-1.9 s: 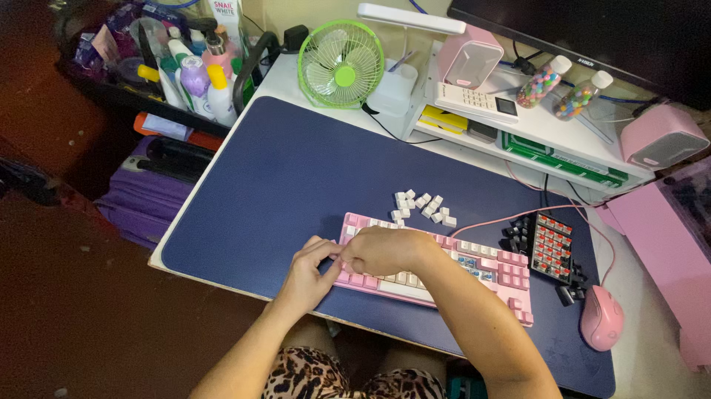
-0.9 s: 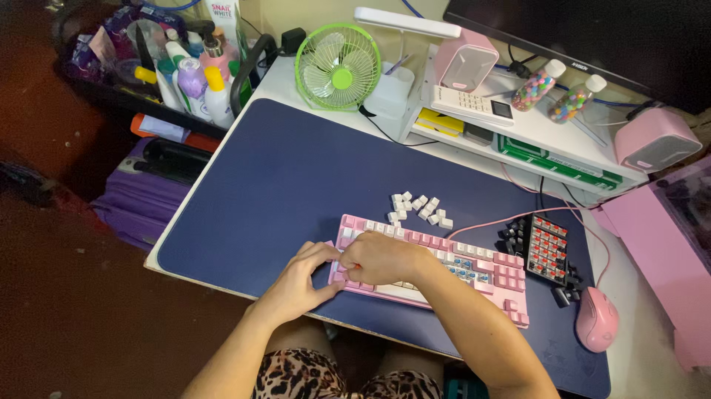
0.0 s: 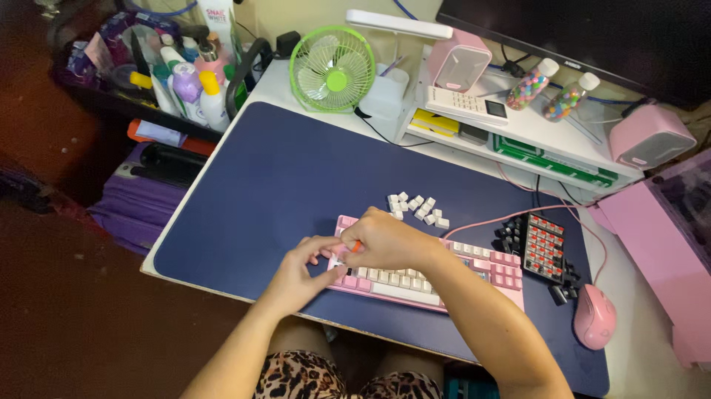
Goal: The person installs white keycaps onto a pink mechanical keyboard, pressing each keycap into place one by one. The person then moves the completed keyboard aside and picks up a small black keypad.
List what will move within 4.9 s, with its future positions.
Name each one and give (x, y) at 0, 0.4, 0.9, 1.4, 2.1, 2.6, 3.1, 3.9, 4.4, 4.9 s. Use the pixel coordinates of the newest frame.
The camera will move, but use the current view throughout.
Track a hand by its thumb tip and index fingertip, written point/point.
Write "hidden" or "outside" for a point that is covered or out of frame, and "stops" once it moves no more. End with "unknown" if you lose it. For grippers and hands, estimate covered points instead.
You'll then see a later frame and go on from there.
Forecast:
orange keycap puller: (357, 246) (354, 244) (353, 236) (330, 246) (322, 215) stops
pink keycap: (337, 248) (334, 254) (319, 247) (285, 231) (335, 254) (340, 254) stops
long pink keycap: (343, 254) (338, 249) (331, 242) (315, 250) hidden hidden hidden hidden (317, 248) (317, 249)
left hand: (341, 274)/(342, 244) (336, 263)/(340, 249) (325, 247)/(329, 235) (282, 234)/(288, 228) (339, 261)/(338, 249) (339, 263)/(338, 252) (337, 263)/(338, 254) (339, 263)/(333, 261) (319, 263)/(317, 237) (316, 262)/(313, 249)
right hand: (344, 260)/(363, 254) (334, 260)/(356, 255) (334, 248)/(354, 249) (331, 253)/(350, 253) (338, 241)/(337, 238) (348, 266)/(346, 255) (346, 265)/(345, 256) (351, 270)/(351, 270) (351, 263)/(349, 259) (350, 267)/(348, 253)

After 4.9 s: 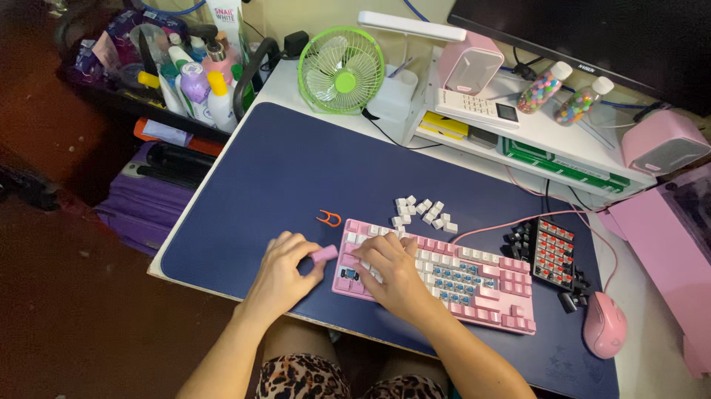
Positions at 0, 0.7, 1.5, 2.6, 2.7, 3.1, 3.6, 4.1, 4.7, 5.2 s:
pink mechanical keyboard: (435, 276) (435, 276) (435, 276) (435, 276) (435, 276) (435, 276) (435, 276) (432, 279) (418, 277) (401, 276)
long pink keycap: (324, 254) (354, 272) stops
left hand: (323, 266)/(320, 253) (340, 278)/(344, 265) (338, 274)/(343, 269) (332, 278)/(338, 278) (332, 272)/(338, 272) (370, 271)/(376, 261) (414, 290)/(419, 252) (406, 324)/(447, 254) (394, 323)/(431, 252) (381, 322)/(413, 248)
right hand: (357, 271)/(355, 257) (363, 287)/(361, 276) (362, 285)/(357, 281) (361, 294)/(356, 286) (365, 288)/(359, 279) (381, 282)/(376, 270) (472, 269)/(476, 254) (504, 276)/(520, 267) (499, 274)/(513, 267) (487, 275)/(500, 267)

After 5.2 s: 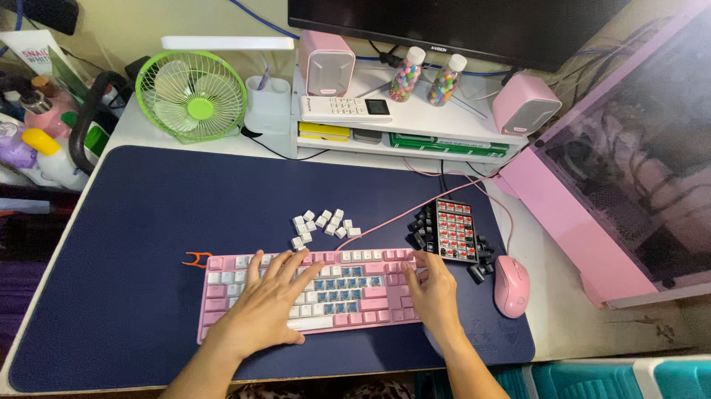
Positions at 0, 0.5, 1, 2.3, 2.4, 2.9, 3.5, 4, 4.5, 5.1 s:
white keycap: (339, 214) (339, 214) (339, 214) (339, 214) (339, 214) (339, 214) (339, 209) (359, 252) (341, 269) hidden
left hand: (301, 351)/(321, 261) (274, 247)/(280, 235) (280, 241)/(295, 237) (293, 235)/(300, 228) (300, 230)/(304, 222) (309, 232)/(309, 222) (319, 236)/(322, 220) (335, 263)/(335, 254) (337, 279)/(340, 268) (345, 278)/(346, 269)
right hand: (403, 265)/(414, 254) (396, 247)/(400, 238) (343, 239)/(337, 231) (364, 227)/(363, 220) (358, 223)/(356, 215) (342, 221)/(337, 207) (340, 218)/(341, 207) (361, 266)/(360, 253) (353, 279)/(352, 265) (355, 280)/(351, 268)

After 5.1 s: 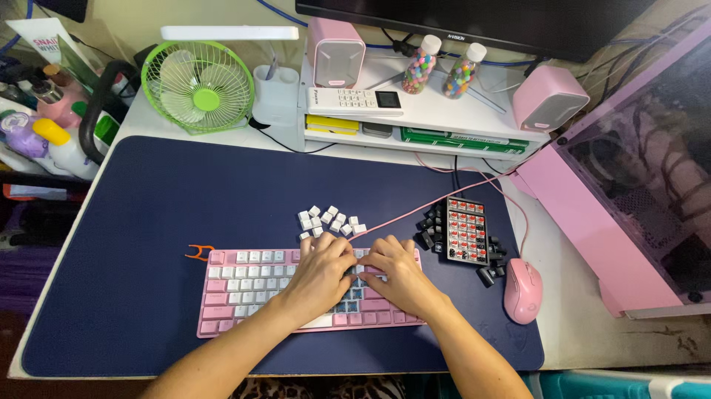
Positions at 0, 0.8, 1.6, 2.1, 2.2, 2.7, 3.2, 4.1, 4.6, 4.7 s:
white keycap: (332, 211) (332, 211) (332, 211) (332, 211) (332, 211) (332, 211) (332, 211) (330, 205) (352, 261) (353, 265)
left hand: (353, 277)/(354, 267) (357, 275)/(354, 272) (311, 239)/(314, 231) (299, 223)/(306, 212) (303, 219)/(310, 210) (298, 213)/(312, 200) (306, 212)/(313, 198) (329, 214)/(330, 195) (343, 270)/(351, 256) (347, 278)/(352, 261)
right hand: (362, 280)/(359, 267) (362, 276)/(364, 274) (373, 236)/(370, 232) (363, 212)/(356, 205) (356, 210)/(349, 206) (334, 210)/(323, 199) (336, 206)/(330, 193) (332, 215)/(335, 202) (357, 272)/(358, 257) (357, 277)/(357, 263)

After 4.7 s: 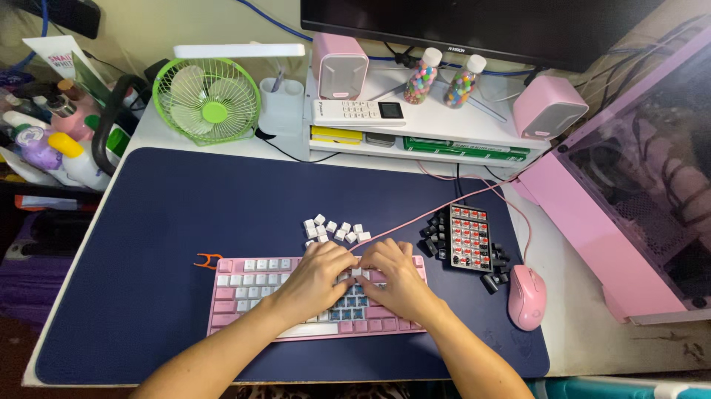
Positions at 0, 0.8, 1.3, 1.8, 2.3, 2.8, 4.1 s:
left hand: (350, 284)/(356, 267) (345, 287)/(356, 269) (346, 285)/(353, 272) (345, 290)/(349, 277) (346, 284)/(347, 275) (348, 286)/(348, 280) (318, 243)/(324, 234)
right hand: (360, 284)/(360, 269) (354, 290)/(358, 272) (357, 287)/(356, 273) (357, 292)/(353, 274) (355, 286)/(351, 274) (356, 287)/(356, 282) (376, 232)/(372, 228)

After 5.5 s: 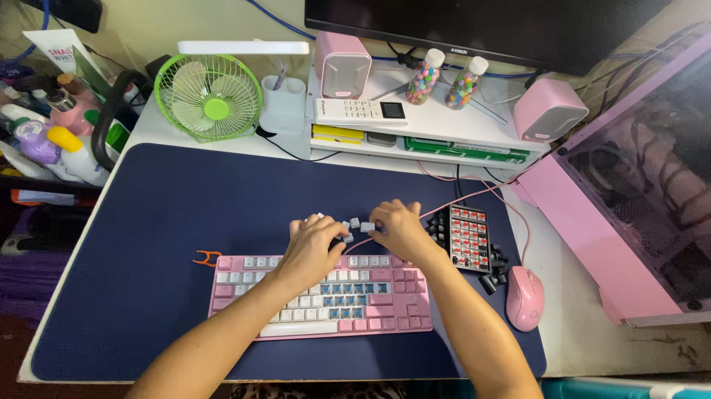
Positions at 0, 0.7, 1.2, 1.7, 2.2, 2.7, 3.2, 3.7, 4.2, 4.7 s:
white keycap: (368, 226) (386, 287) (386, 285) (384, 285) hidden hidden hidden hidden hidden hidden
left hand: (345, 248)/(346, 236) (381, 297)/(381, 287) (378, 290)/(379, 287) (379, 293)/(379, 290) (368, 290)/(373, 296) (379, 288)/(380, 290) (373, 294)/(377, 292) (361, 293)/(372, 296) (368, 292)/(376, 292) (367, 288)/(376, 296)
right hand: (370, 235)/(374, 226) (389, 298)/(390, 285) (389, 293)/(386, 282) (388, 291)/(389, 289) (391, 290)/(391, 289) (393, 290)/(392, 288) (391, 292)/(391, 290) (394, 293)/(384, 292) (403, 292)/(388, 290) (401, 293)/(391, 292)

